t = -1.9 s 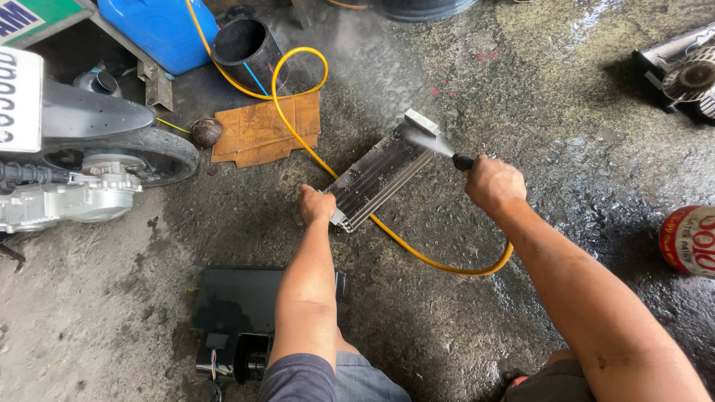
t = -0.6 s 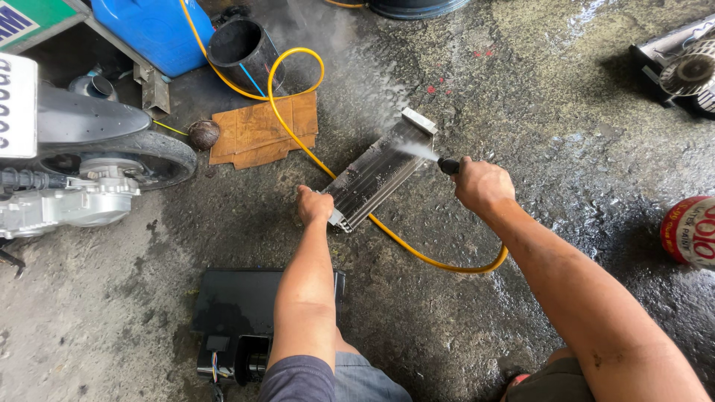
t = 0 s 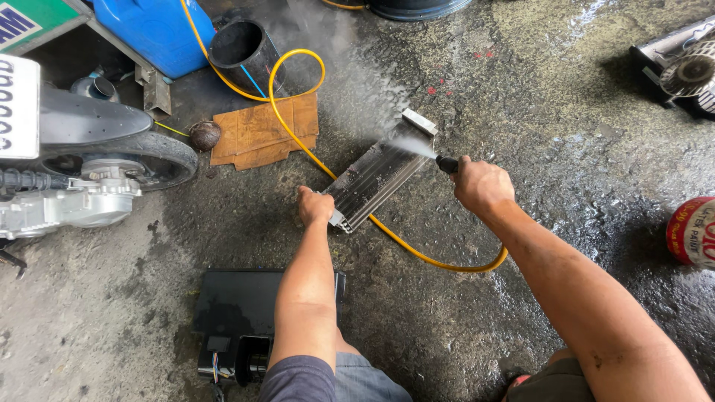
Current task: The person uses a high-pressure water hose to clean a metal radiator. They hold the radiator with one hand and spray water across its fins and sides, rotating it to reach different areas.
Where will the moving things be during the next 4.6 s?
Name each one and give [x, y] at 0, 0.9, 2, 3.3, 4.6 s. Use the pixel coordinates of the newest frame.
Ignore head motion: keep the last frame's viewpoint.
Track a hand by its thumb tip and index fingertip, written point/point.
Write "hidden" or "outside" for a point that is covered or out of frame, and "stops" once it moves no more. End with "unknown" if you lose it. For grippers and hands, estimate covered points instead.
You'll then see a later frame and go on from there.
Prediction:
finned metal radiator: [379, 173] [379, 172] [448, 155] [455, 161] [459, 162]
black spray nozzle with yellow hose: [449, 164] [463, 163] [540, 189] [536, 186] [544, 181]
left hand: [324, 199]/[304, 189] [322, 198]/[306, 190] [388, 165]/[373, 152] [397, 166]/[377, 150] [395, 165]/[379, 151]
right hand: [456, 177]/[468, 176] [469, 172]/[479, 169] [545, 201]/[558, 202] [541, 197]/[554, 201] [549, 195]/[562, 194]

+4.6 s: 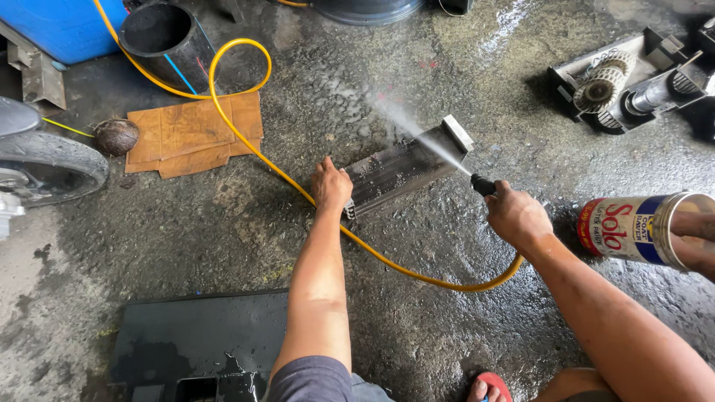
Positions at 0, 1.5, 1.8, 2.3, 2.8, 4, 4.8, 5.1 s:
black spray nozzle with yellow hose: [484, 185] [475, 182] [496, 181] [495, 184] [473, 193] [459, 204] [453, 205] [453, 201]
left hand: [342, 170]/[324, 156] [346, 189]/[326, 154] [346, 192]/[325, 156] [345, 192]/[323, 156] [344, 188]/[322, 155] stops
right hand: [489, 198]/[499, 197] [482, 196]/[489, 194] [500, 194]/[510, 192] [499, 196]/[512, 195] [477, 203]/[486, 205] [466, 216]/[469, 216] [459, 217]/[464, 221] [460, 214]/[466, 219]

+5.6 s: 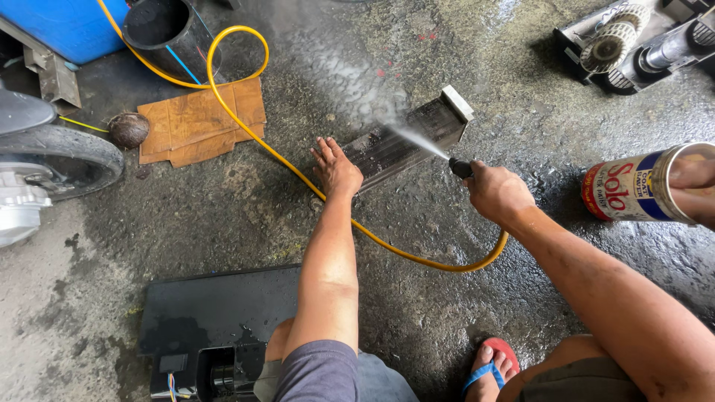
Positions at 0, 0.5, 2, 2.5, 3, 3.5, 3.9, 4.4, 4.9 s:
black spray nozzle with yellow hose: [461, 169] [463, 165] [475, 163] [468, 160] [470, 159] [478, 154] [489, 149] [469, 157] [449, 168]
right hand: [468, 180]/[476, 184] [469, 178]/[479, 179] [483, 174]/[483, 172] [476, 164]/[483, 174] [475, 164]/[483, 175] [484, 160]/[492, 164] [496, 159]/[504, 167] [476, 166]/[484, 174] [458, 174]/[467, 183]

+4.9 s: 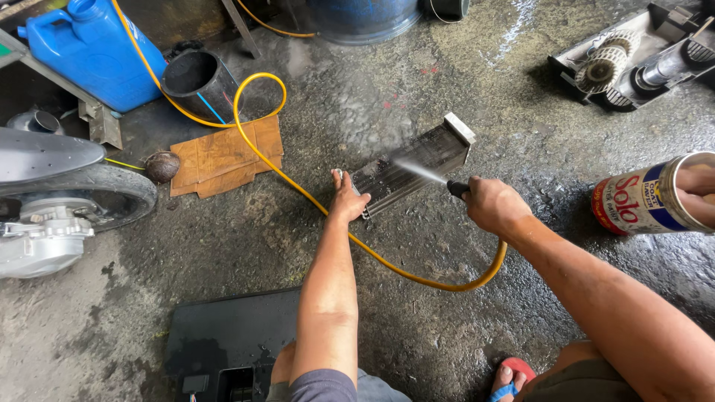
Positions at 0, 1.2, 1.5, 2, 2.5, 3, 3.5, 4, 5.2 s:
black spray nozzle with yellow hose: [458, 189] [466, 180] [456, 188] [451, 188] [454, 181] [502, 171] [449, 201] [445, 203] [428, 194]
right hand: [466, 194]/[477, 203] [473, 186]/[484, 196] [466, 195]/[476, 204] [463, 196]/[468, 201] [463, 188]/[471, 198] [509, 179]/[515, 185] [459, 205]/[458, 203] [455, 210]/[457, 214] [439, 198]/[449, 216]

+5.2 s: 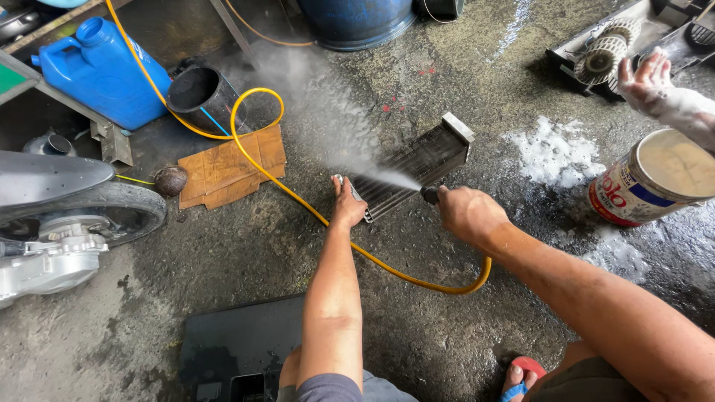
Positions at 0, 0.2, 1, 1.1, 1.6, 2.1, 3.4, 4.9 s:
black spray nozzle with yellow hose: [431, 194] [431, 196] [441, 198] [438, 200] [428, 199] [438, 186] [463, 179] [428, 206]
right hand: [442, 199]/[454, 216] [444, 203]/[452, 212] [453, 204]/[458, 216] [449, 206]/[455, 216] [441, 209]/[443, 208] [447, 192]/[454, 199] [473, 184]/[480, 187] [438, 213]/[445, 216]

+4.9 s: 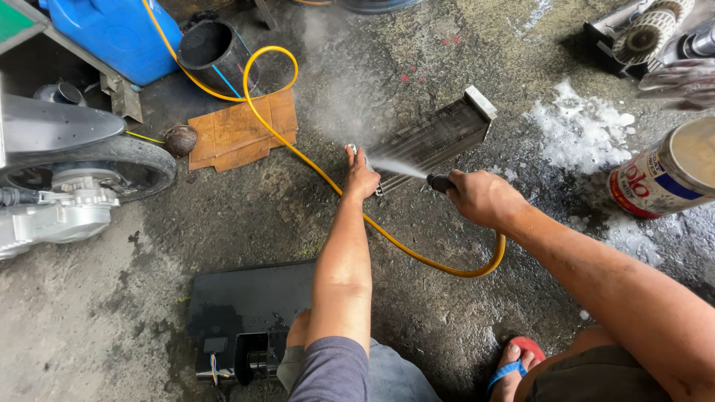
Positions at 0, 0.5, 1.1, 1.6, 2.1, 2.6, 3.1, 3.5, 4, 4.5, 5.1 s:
finned metal radiator: [428, 140] [426, 141] [427, 141] [422, 146] [432, 144] [438, 151] [442, 152] stops
black spray nozzle with yellow hose: [440, 183] [438, 187] [470, 170] [545, 160] [477, 174] [532, 164] [546, 152] [548, 146] [525, 148] [510, 153] [493, 159]
left hand: [371, 175]/[357, 145] [372, 173]/[355, 146] [376, 159]/[348, 142] [357, 140]/[350, 150] [379, 179]/[356, 162] [390, 192]/[369, 179] [389, 185]/[378, 187] stops
right hand: [450, 191]/[457, 195] [449, 194]/[453, 195] [479, 177]/[484, 181] [553, 166]/[560, 167] [484, 180]/[491, 189] [536, 168]/[548, 173] [551, 156]/[560, 163] [554, 153]/[563, 156] [532, 154]/[541, 161] [517, 158]/[528, 164] [502, 167]/[513, 174]

